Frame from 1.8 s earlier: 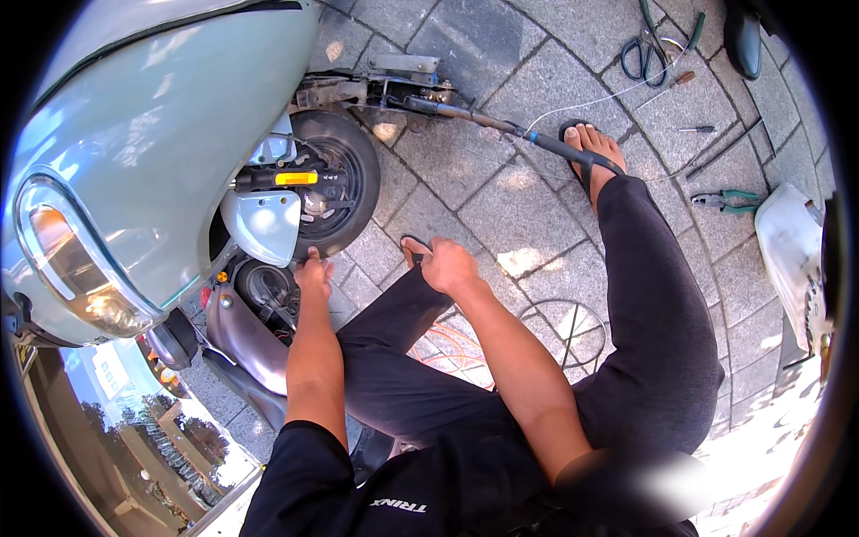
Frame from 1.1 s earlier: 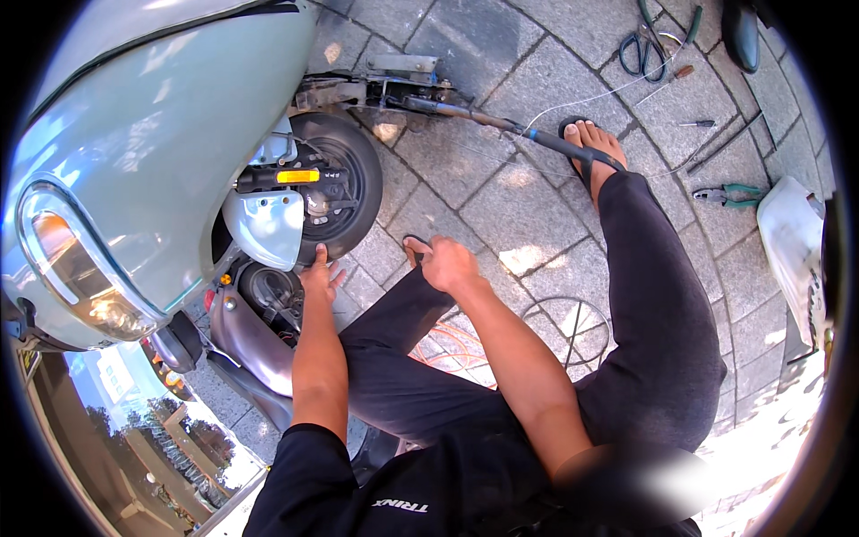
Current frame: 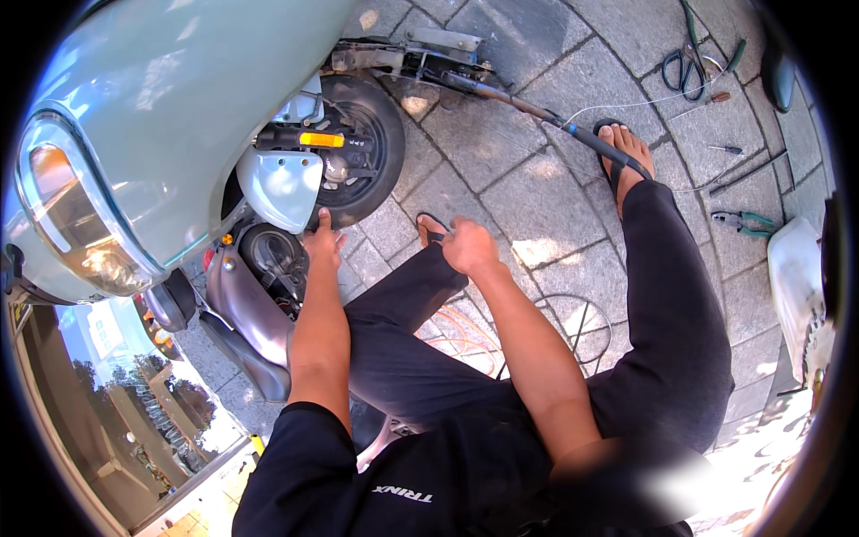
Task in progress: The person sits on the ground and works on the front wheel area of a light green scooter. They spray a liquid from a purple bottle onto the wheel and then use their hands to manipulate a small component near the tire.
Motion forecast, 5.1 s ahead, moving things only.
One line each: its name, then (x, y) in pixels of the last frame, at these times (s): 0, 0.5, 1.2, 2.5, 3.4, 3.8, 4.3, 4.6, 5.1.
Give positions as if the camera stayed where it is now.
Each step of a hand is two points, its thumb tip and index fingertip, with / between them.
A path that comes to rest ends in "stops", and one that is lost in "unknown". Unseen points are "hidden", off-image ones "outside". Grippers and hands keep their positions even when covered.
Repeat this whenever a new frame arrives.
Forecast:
black scooter front wheel: (358, 150) (362, 149) (364, 191) (374, 185) (376, 181) (374, 185) (390, 175) (386, 174) (375, 187)
left hand: (326, 208)/(312, 220) (337, 212)/(326, 217) (361, 232)/(363, 230) (346, 187)/(365, 163) (270, 238)/(298, 194) (262, 248)/(287, 202) (269, 265)/(281, 223) (277, 278)/(286, 232) (287, 283)/(295, 232)
right hand: (451, 231)/(455, 231) (427, 224)/(447, 228) (415, 237)/(421, 217) (393, 204)/(382, 155) (376, 198)/(400, 150) (375, 202)/(392, 150) (412, 207)/(409, 158) (410, 206)/(410, 155) (375, 197)/(400, 162)

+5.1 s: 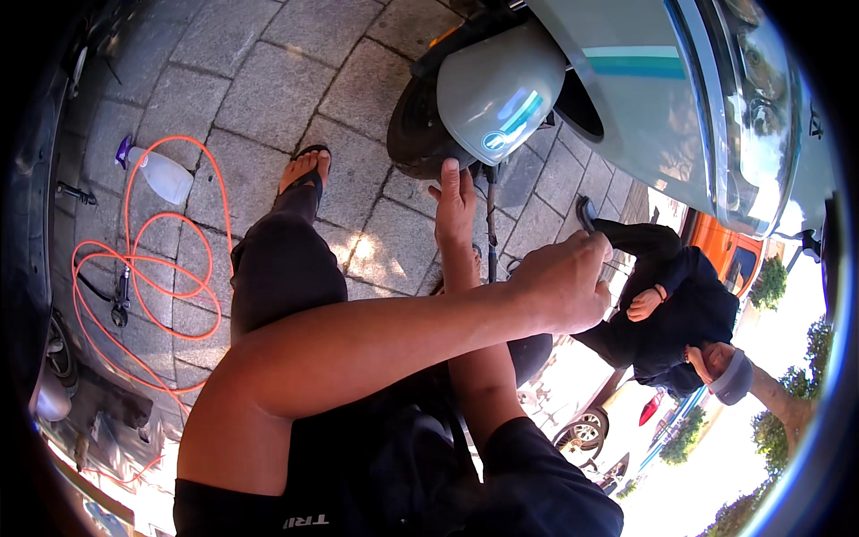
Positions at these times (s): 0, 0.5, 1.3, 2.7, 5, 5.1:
left hand: (595, 286)/(591, 256) (595, 289)/(594, 260) (602, 291)/(598, 261) (565, 237)/(566, 205) unknown
right hand: (450, 163)/(450, 154) (441, 166)/(440, 163) (434, 172)/(450, 154) (409, 154)/(420, 145) (470, 218)/(466, 212) (467, 221)/(463, 214)

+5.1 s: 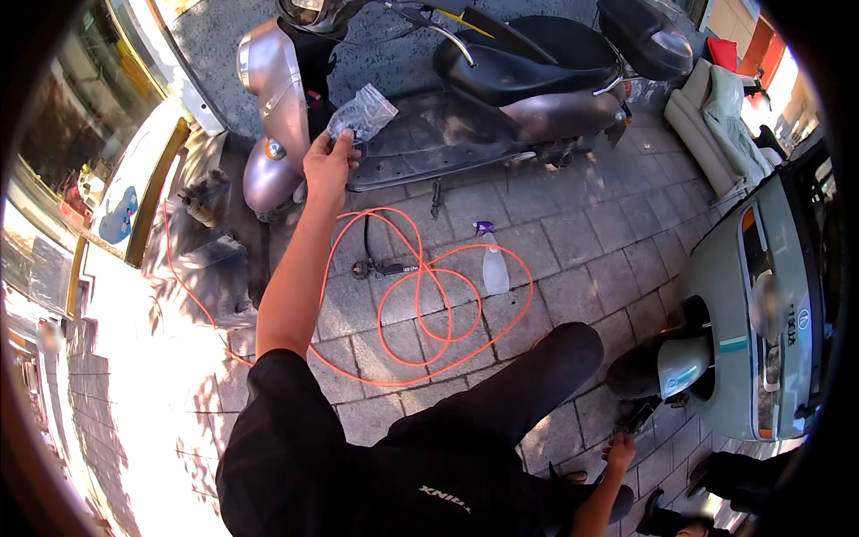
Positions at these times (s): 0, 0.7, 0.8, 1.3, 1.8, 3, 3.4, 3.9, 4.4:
spray bottle with purple trigger: (494, 264) (494, 264) (494, 264) (494, 264) (494, 264) (511, 285) (511, 313) (695, 431) (612, 443)
small clear plastic bag of parts: (361, 115) (634, 282) (652, 291) (655, 301) (649, 300) (486, 303) (461, 344) (587, 378) (560, 375)
left hand: (353, 131)/(353, 131) (588, 261)/(593, 266) (622, 272)/(626, 279) (640, 288)/(640, 301) (644, 286)/(646, 293) (508, 284)/(503, 295) (492, 347)/(494, 338) (624, 442)/(644, 436) (595, 412)/(609, 396)
right hand: (619, 435)/(617, 433) (610, 408)/(620, 413) (607, 407)/(621, 410) (611, 406)/(628, 401) (619, 405)/(644, 392) (549, 470)/(554, 469) (615, 443)/(616, 441) (685, 458)/(722, 410) (617, 422)/(627, 419)

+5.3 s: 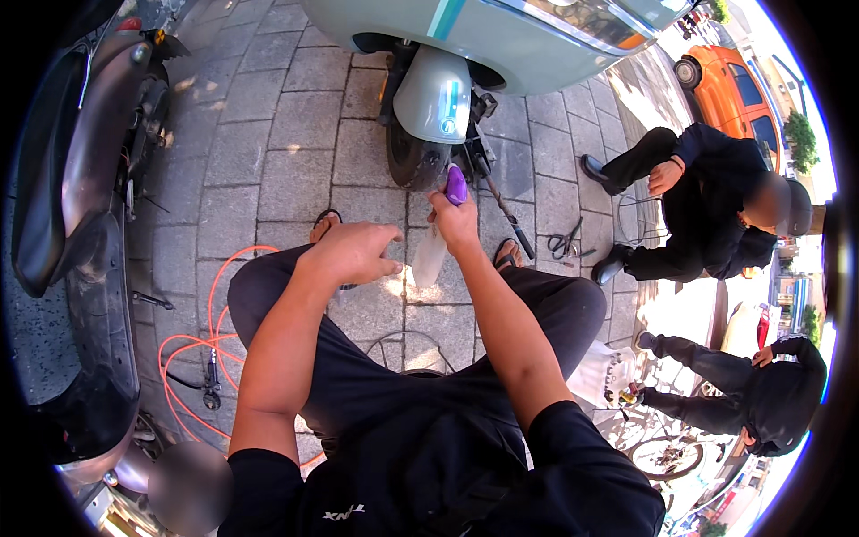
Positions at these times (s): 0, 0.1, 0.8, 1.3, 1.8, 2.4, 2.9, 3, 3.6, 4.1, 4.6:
spray bottle with purple trigger: (438, 235) (439, 239) (436, 250) (436, 261) (438, 259) (435, 248) (432, 252) (432, 256) (434, 282) (438, 285) (424, 267)
small clear plastic bag of parts: hidden hidden hidden (346, 286) (345, 287) (339, 292) (338, 293) (338, 293) (342, 295) (355, 282) (384, 300)
left hand: (395, 271)/(395, 242) (395, 271)/(395, 242) (395, 275)/(396, 244) (396, 276)/(398, 246) (394, 275)/(394, 246) (394, 276)/(394, 246) (394, 276)/(394, 247) (395, 277)/(395, 247) (395, 276)/(396, 248) (411, 251)/(403, 228) (447, 267)/(422, 266)
right hand: (431, 194)/(438, 191) (430, 200)/(436, 197) (427, 211)/(431, 210) (427, 225)/(434, 220) (426, 223)/(434, 216) (429, 210)/(433, 211) (425, 215)/(430, 214) (424, 222)/(428, 219) (421, 251)/(427, 245) (424, 255)/(431, 247) (416, 262)/(433, 238)

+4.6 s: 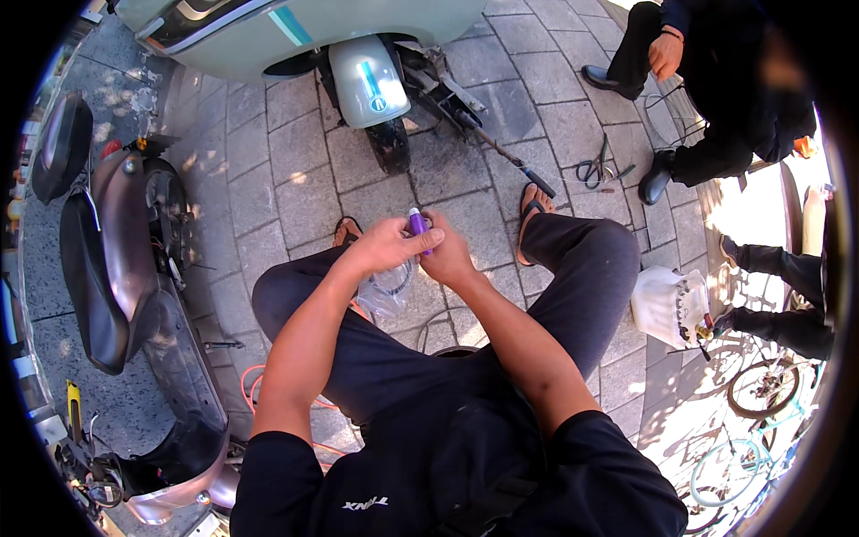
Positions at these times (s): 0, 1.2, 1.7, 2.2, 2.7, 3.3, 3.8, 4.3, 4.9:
spray bottle with purple trigger: (424, 244) (391, 256) (385, 257) (395, 257) (401, 255) stops
left hand: (436, 239)/(420, 244) (387, 274)/(373, 256) (383, 276)/(370, 255) (389, 274)/(377, 256) stops
right hand: (416, 242)/(429, 212) (407, 186)/(413, 141) (395, 171)/(409, 138) (392, 133)/(413, 129) (396, 161)/(410, 126) (388, 149)/(412, 138) (386, 156)/(410, 137) (390, 158)/(408, 143) (390, 152)/(411, 150)

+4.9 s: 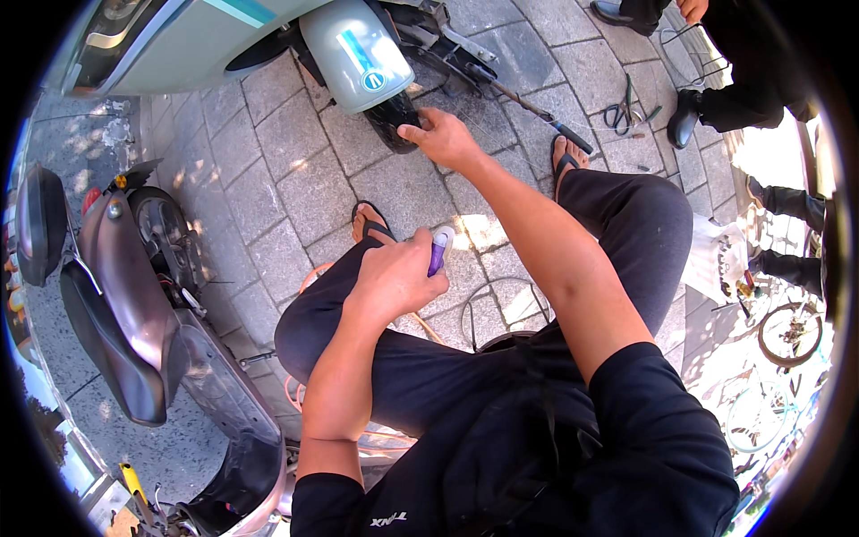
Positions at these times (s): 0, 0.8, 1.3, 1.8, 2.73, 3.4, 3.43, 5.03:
spray bottle with purple trigger: (439, 251) (437, 252) (438, 254) (437, 253) (429, 252) (424, 227) (427, 227) (528, 259)
small clear plastic bag of parts: hidden hidden hidden hidden hidden (403, 303) (402, 304) (435, 231)
left hand: (435, 279)/(415, 255) (434, 280)/(417, 256) (435, 280)/(416, 256) (434, 281)/(414, 257) (429, 274)/(410, 255) (441, 246)/(410, 235) (443, 245)/(411, 236) (437, 186)/(405, 137)
right hand: (397, 130)/(419, 121) (393, 133)/(423, 115) (401, 136)/(422, 111) (399, 135)/(422, 114) (422, 159)/(414, 124) (425, 250)/(425, 195) (425, 249)/(427, 195) (507, 267)/(523, 247)

